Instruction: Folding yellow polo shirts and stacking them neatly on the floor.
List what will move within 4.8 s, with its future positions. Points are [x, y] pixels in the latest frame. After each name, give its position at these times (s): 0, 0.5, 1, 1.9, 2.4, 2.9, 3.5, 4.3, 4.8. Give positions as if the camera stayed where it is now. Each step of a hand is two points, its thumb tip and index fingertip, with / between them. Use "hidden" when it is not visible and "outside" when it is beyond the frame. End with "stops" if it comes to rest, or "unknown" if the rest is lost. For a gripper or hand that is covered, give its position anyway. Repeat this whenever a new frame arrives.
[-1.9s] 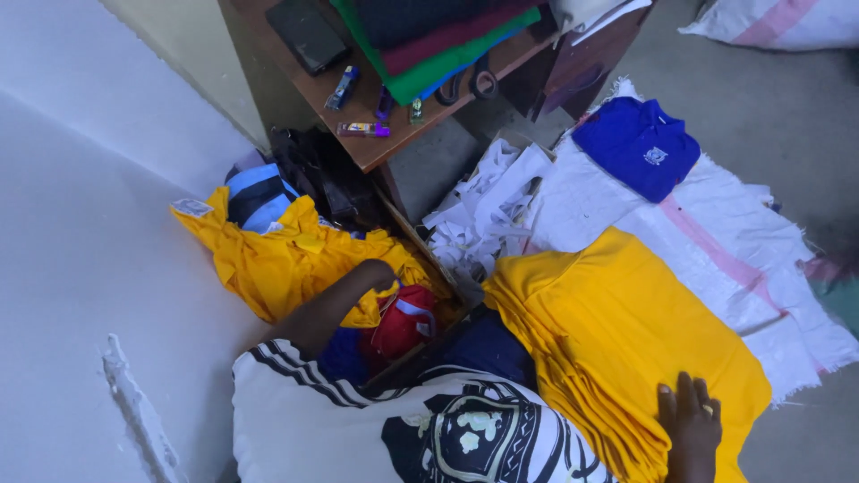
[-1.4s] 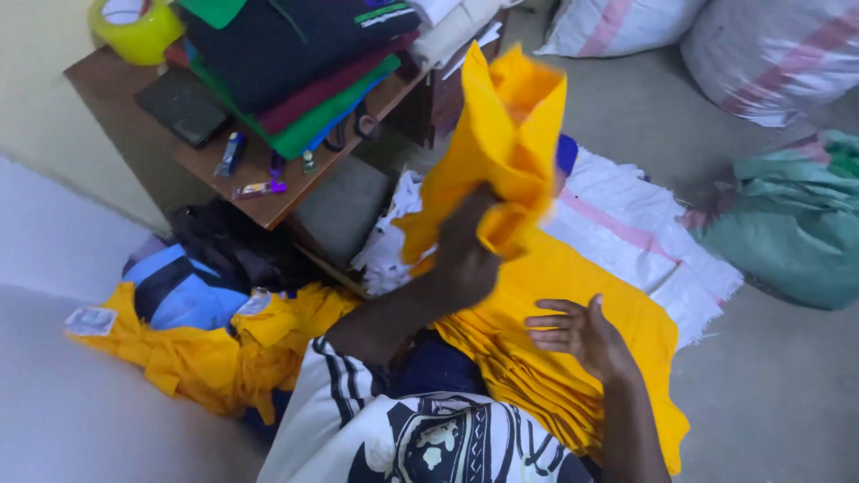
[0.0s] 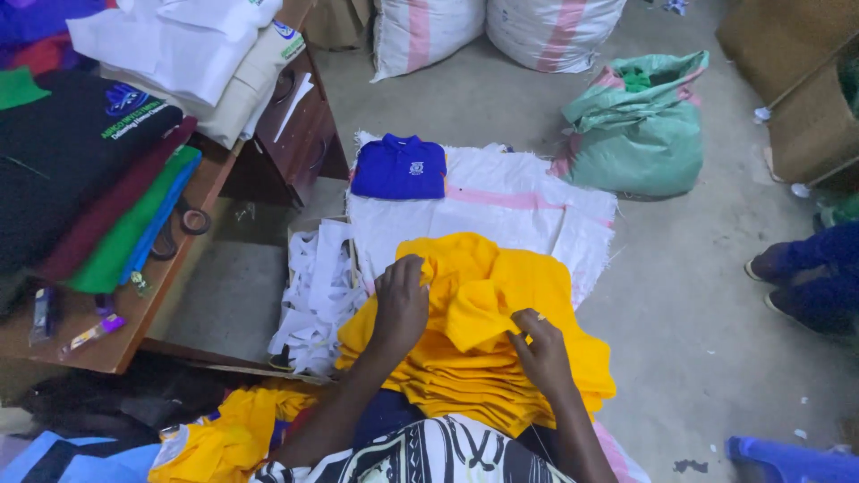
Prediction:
yellow polo shirt: [463, 288] [450, 290] [447, 284] [424, 304] [442, 294] [441, 294] [438, 304] [429, 307] [438, 301]
left hand: [426, 287]/[426, 265] [449, 304]/[443, 285] [463, 309]/[455, 312] [263, 274]/[270, 276] [460, 326]/[456, 323] [360, 258]/[357, 255] [327, 325]/[327, 323] [242, 304]/[216, 295] [434, 354]/[426, 333]
right hand: [513, 330]/[510, 324] [442, 388]/[440, 369] [421, 401]/[422, 387] [462, 347]/[456, 338] [460, 346]/[469, 330] [470, 322]/[470, 327] [463, 346]/[473, 337] [462, 347]/[473, 340] [466, 333]/[441, 309]

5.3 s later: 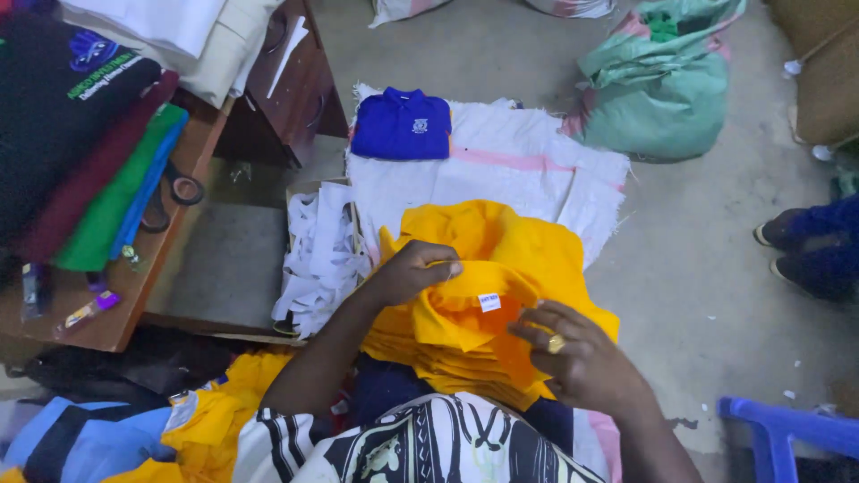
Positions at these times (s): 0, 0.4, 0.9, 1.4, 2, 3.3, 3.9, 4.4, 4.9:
left hand: [452, 270]/[452, 276] [327, 207]/[336, 207] outside [352, 275]/[375, 270] [448, 338]/[448, 342] [486, 345]/[487, 345] [482, 327]/[482, 308] [336, 270]/[332, 272] [302, 284]/[301, 288]
right hand: [549, 373]/[544, 366] [545, 367]/[545, 337] [530, 346]/[525, 341] [438, 392]/[437, 407] [632, 319]/[619, 319] [530, 333]/[523, 331] [483, 329]/[482, 294] [508, 318]/[500, 309] [560, 324]/[555, 315]

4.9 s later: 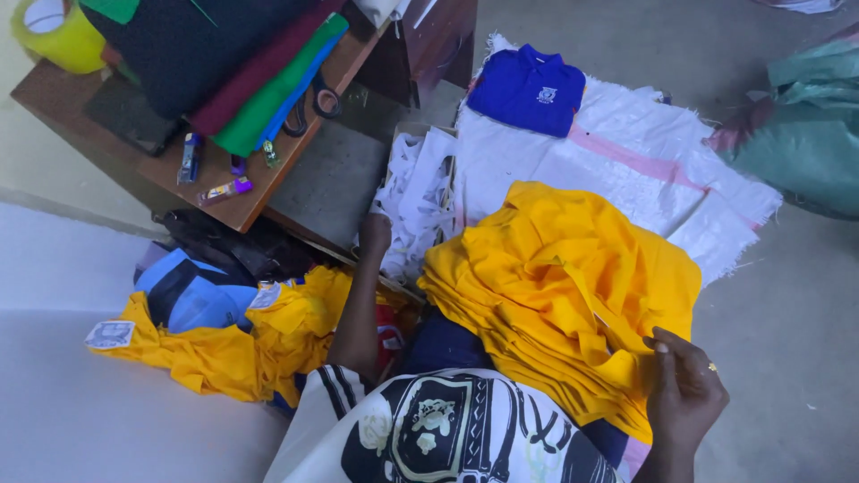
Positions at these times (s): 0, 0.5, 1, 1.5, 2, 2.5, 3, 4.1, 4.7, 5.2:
yellow polo shirt: [570, 268] [597, 273] [595, 278] [600, 280] [585, 277] [572, 282] [579, 284] [566, 266] [580, 276] [595, 268]
left hand: [389, 222]/[386, 224] [557, 289]/[578, 286] [542, 255]/[540, 258] [581, 329]/[583, 310] [564, 334]/[555, 336] [564, 341]/[550, 339] [556, 361]/[555, 359] [592, 409]/[573, 391] [497, 285]/[511, 275] [466, 217]/[469, 206]
right hand: [663, 350]/[661, 338] [649, 359]/[627, 341] [653, 354]/[652, 346] [588, 342]/[588, 335] [568, 353]/[573, 344] [567, 356]/[571, 346] [571, 361]/[573, 350] [583, 327]/[563, 332] [558, 347]/[556, 336] [667, 337]/[661, 316]

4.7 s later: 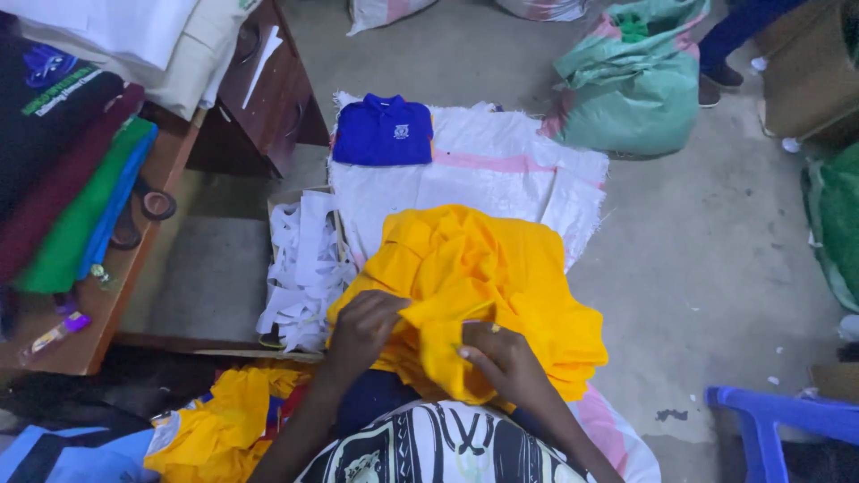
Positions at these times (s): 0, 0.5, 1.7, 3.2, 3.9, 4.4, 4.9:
yellow polo shirt: [450, 284] [461, 273] [459, 332] [472, 273] [466, 286] [469, 269] [470, 279]
left hand: [396, 318]/[404, 304] [343, 266]/[342, 256] [345, 269]/[348, 266] [383, 322]/[393, 302] [420, 313]/[425, 323] [492, 343]/[513, 342] [425, 290]/[422, 266]
right hand: [465, 354]/[463, 345] [552, 310]/[544, 293] [551, 306]/[541, 320] [551, 348]/[544, 326] [549, 273]/[561, 269] [573, 278]/[576, 291] [513, 328]/[504, 300]

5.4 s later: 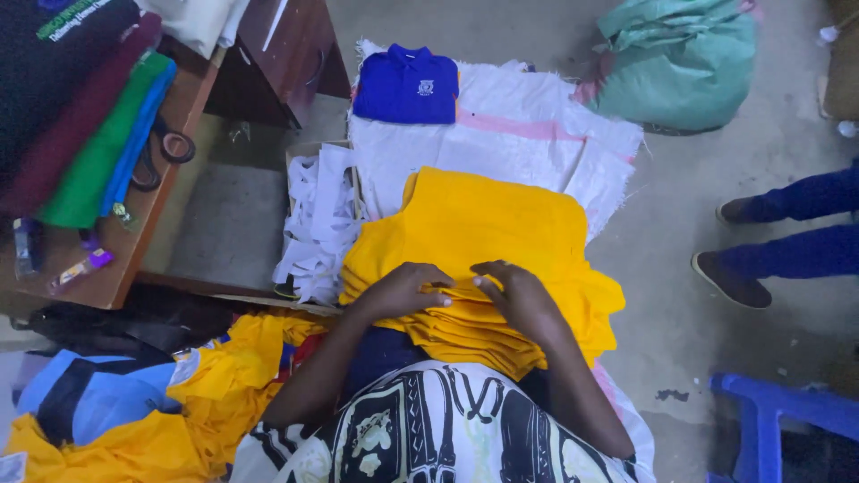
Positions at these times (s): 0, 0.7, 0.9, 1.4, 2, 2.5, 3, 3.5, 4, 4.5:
yellow polo shirt: [486, 239] [502, 222] stops
stack of yellow polo shirts: [476, 311] [482, 304] [473, 302] [480, 297] [481, 289] [483, 289] [481, 288] [480, 288] [482, 292] [484, 285]
left hand: [448, 299]/[451, 285] [469, 293]/[460, 294] [470, 286]/[466, 280] [456, 312]/[443, 312] [467, 321]/[460, 318] [474, 283]/[471, 281] [456, 348]/[456, 333] [469, 293]/[469, 289] [468, 317]/[454, 315] [476, 344]/[470, 337]
right hand: [478, 281]/[476, 272] [472, 278]/[474, 276] [484, 298]/[482, 281] [483, 285]/[480, 275] [485, 282]/[481, 268] [488, 304]/[484, 273] [483, 292]/[487, 267] [480, 309]/[481, 279] [477, 287]/[484, 280] [487, 296]/[487, 271]

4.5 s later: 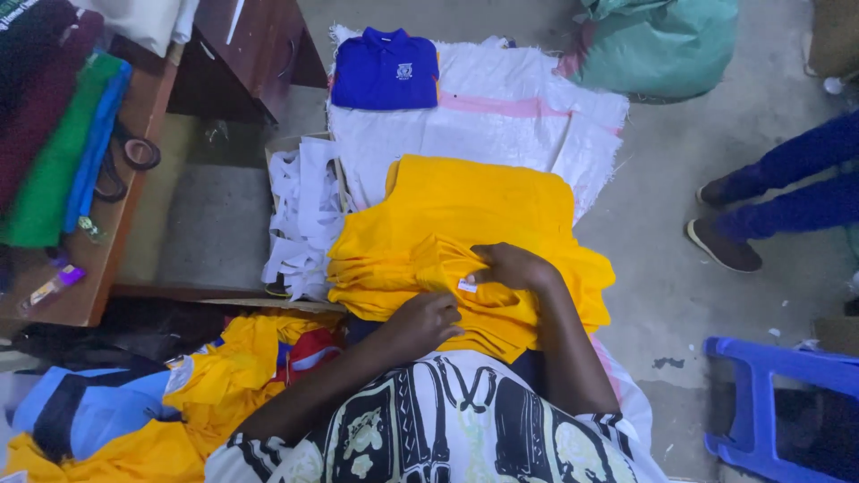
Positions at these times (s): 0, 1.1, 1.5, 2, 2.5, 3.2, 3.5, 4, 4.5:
left hand: [463, 328]/[457, 321] [452, 318]/[442, 314] [469, 287]/[462, 286] [451, 292]/[439, 292] [457, 346]/[465, 333] [453, 280]/[454, 273] [448, 289]/[440, 278] [441, 308]/[447, 291] [433, 291]/[445, 278]
right hand: [473, 278]/[472, 253] [467, 276]/[472, 248] [471, 292]/[473, 258] [460, 319]/[472, 261] [468, 278]/[470, 241] [460, 268]/[474, 239] [473, 266]/[479, 243] [470, 307]/[470, 264] [463, 308]/[468, 297]

